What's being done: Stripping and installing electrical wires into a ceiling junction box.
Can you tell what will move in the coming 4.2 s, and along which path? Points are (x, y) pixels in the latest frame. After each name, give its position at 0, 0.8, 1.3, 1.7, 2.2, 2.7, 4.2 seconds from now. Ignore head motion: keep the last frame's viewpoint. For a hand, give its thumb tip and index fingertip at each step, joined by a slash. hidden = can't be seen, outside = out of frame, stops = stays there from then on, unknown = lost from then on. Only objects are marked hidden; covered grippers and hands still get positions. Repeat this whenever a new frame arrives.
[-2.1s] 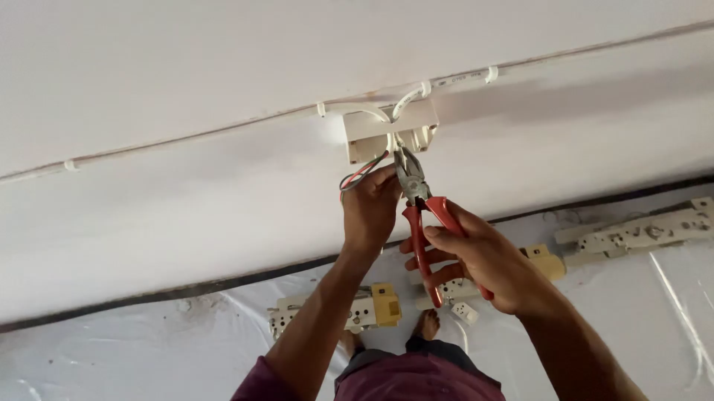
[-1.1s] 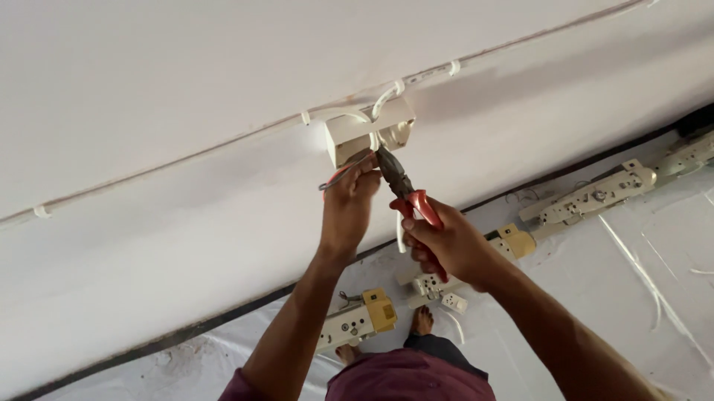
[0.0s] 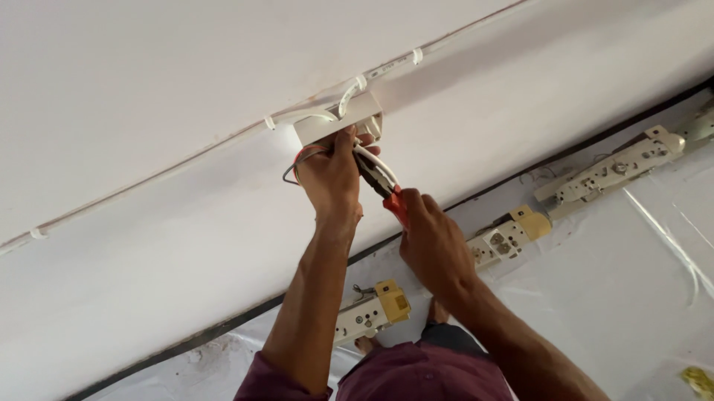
red-handled pliers: (388, 195) (396, 170) (417, 191) (423, 235) (383, 211) (384, 213) (399, 198)
bundle of red, green and black wires: (301, 159) (294, 156) (300, 166) (315, 185) (324, 179) stops
white cable sheath: (379, 164) (375, 152) (351, 163) hidden hidden hidden hidden
left hand: (347, 127)/(357, 131) (339, 123)/(349, 126) (330, 141)/(345, 138) (359, 170)/(361, 161) (362, 173)/(359, 157) (356, 174)/(352, 150) (352, 168)/(358, 166)
right hand: (406, 223)/(402, 201) (409, 177)/(399, 162) (418, 196)/(410, 181) (428, 252)/(410, 239) (389, 225)/(375, 221) (385, 214)/(380, 237) (400, 221)/(401, 179)

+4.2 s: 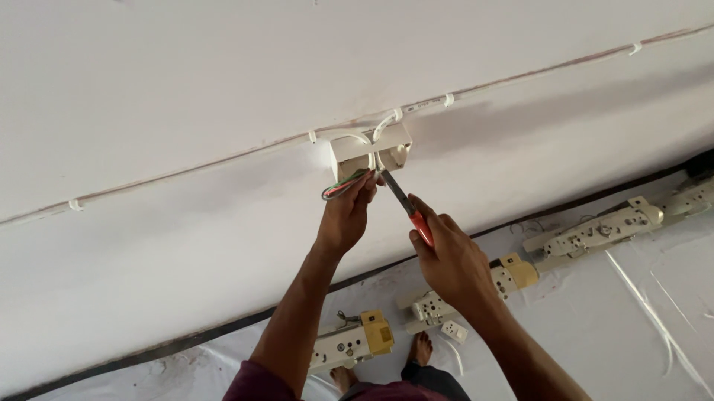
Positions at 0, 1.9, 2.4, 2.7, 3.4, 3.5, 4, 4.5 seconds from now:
red-handled pliers: (413, 214) (472, 360) (457, 253) (434, 226) (433, 207) (430, 209) (425, 209) (429, 218)
bundle of red, green and black wires: (341, 186) (346, 183) (355, 183) (377, 184) (399, 196) (404, 200) (376, 167) (367, 168)
white cable sheath: hidden (395, 241) (402, 277) hidden hidden hidden hidden hidden
left hand: (372, 181)/(377, 180) (376, 172)/(387, 174) (385, 172)/(385, 174) (397, 184)/(397, 169) (405, 189)/(404, 173) (406, 188)/(403, 175) (403, 153)/(408, 163) (392, 149)/(399, 158)
right hand: (412, 235)/(416, 196) (462, 393)/(465, 372) (458, 261)/(447, 253) (436, 240)/(423, 229) (438, 226)/(428, 188) (433, 226)/(424, 189) (434, 239)/(431, 191) (437, 247)/(436, 198)

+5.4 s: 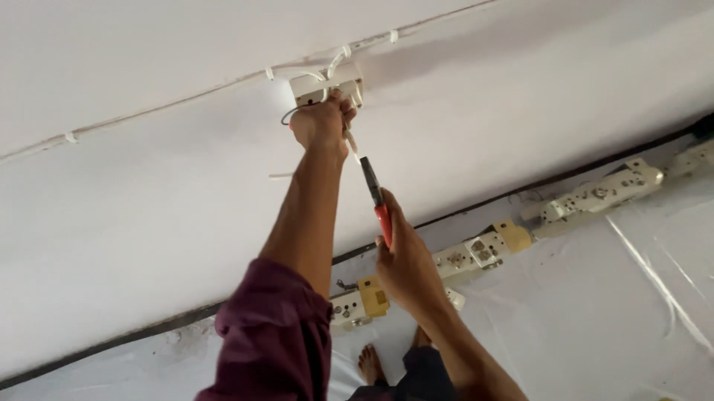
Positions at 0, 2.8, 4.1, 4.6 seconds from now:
red-handled pliers: (379, 206) (456, 219) (377, 115) (379, 127)
bundle of red, green and black wires: (312, 114) (340, 137) (348, 120) (349, 127)
left hand: (338, 92)/(335, 98) (329, 120)/(319, 114) (334, 103)/(332, 103) (340, 105)/(339, 111)
right hand: (383, 244)/(386, 187) (444, 238)/(445, 219) (353, 124)/(360, 117) (358, 127)/(362, 132)

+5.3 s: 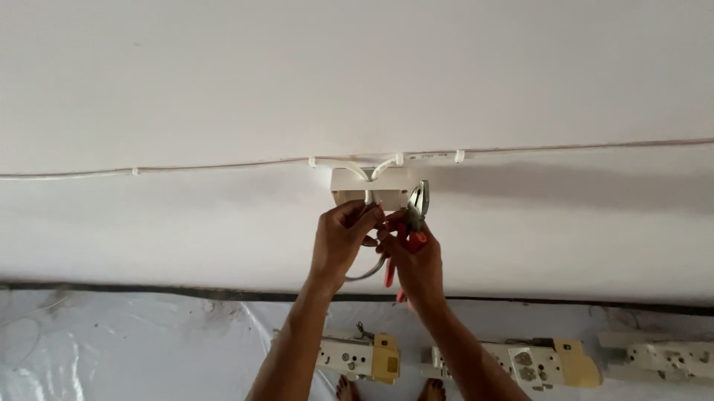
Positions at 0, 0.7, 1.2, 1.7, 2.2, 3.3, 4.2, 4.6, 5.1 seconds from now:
red-handled pliers: (409, 234) (433, 243) (443, 252) (449, 274) (417, 293) (406, 253) (440, 311) (474, 317) (458, 278)
bundle of red, green and black wires: (377, 239) (380, 232) (394, 232) (398, 237) (387, 236) (382, 235) (379, 232) (373, 231) (389, 223)
left hand: (377, 210)/(383, 212) (370, 213)/(361, 207) (367, 210)/(369, 211) (371, 215)/(367, 216) (366, 235)/(372, 213) (373, 249)/(392, 248) (363, 256)/(367, 275) (364, 261)/(370, 276) (381, 261)/(382, 249)
right hand: (384, 232)/(386, 223) (409, 233)/(413, 230) (417, 244)/(422, 241) (424, 261)/(428, 257) (397, 278)/(403, 276) (374, 246)/(393, 234) (425, 301)/(426, 305) (447, 337)/(443, 334) (455, 299)/(454, 279)

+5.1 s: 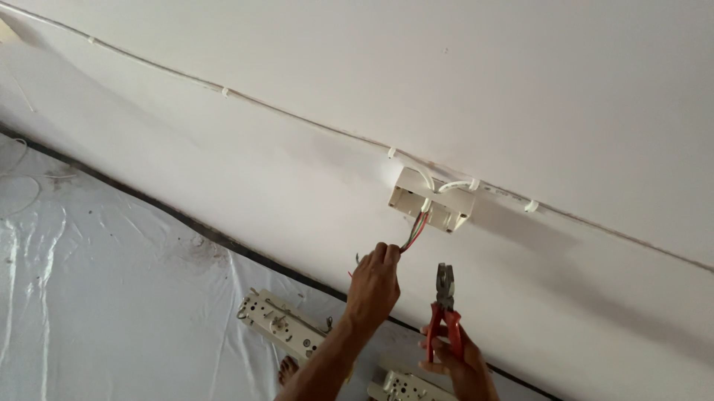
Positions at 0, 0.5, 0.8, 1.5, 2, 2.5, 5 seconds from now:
red-handled pliers: (444, 314) (426, 297) (428, 284) (427, 268) (427, 269) (422, 267) (442, 318)
bundle of red, green and black wires: (413, 234) (412, 234) (415, 228) (407, 222) (411, 220) (409, 222) (422, 273)
left hand: (388, 265)/(394, 255) (397, 267)/(396, 260) (395, 266)/(394, 261) (388, 258)/(396, 266) (387, 249)/(401, 272) (387, 250)/(397, 274) (455, 281)/(445, 303)
right hand: (434, 332)/(439, 313) (424, 316)/(419, 297) (428, 308)/(424, 282) (439, 296)/(428, 265) (430, 293)/(429, 280) (428, 290)/(433, 280) (463, 349)/(456, 351)

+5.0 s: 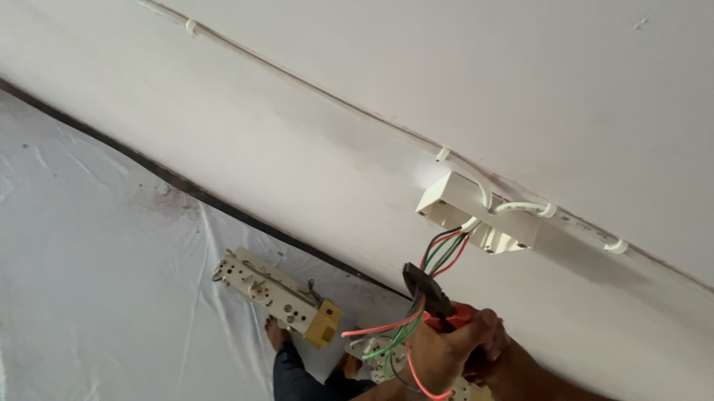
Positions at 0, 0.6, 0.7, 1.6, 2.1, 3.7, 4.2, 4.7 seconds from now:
red-handled pliers: (444, 310) (438, 309) (437, 307) (424, 286) (425, 290) hidden hidden (429, 292)
bundle of red, green and black wires: (433, 273) (430, 267) (430, 265) (424, 244) (423, 246) hidden hidden (435, 243)
left hand: (488, 316)/(474, 343) (446, 321)/(447, 303) (377, 307)/(379, 282) (387, 283)/(388, 276) (387, 273)/(388, 291) unknown
right hand: (465, 346)/(456, 345) (430, 380)/(423, 349) unknown

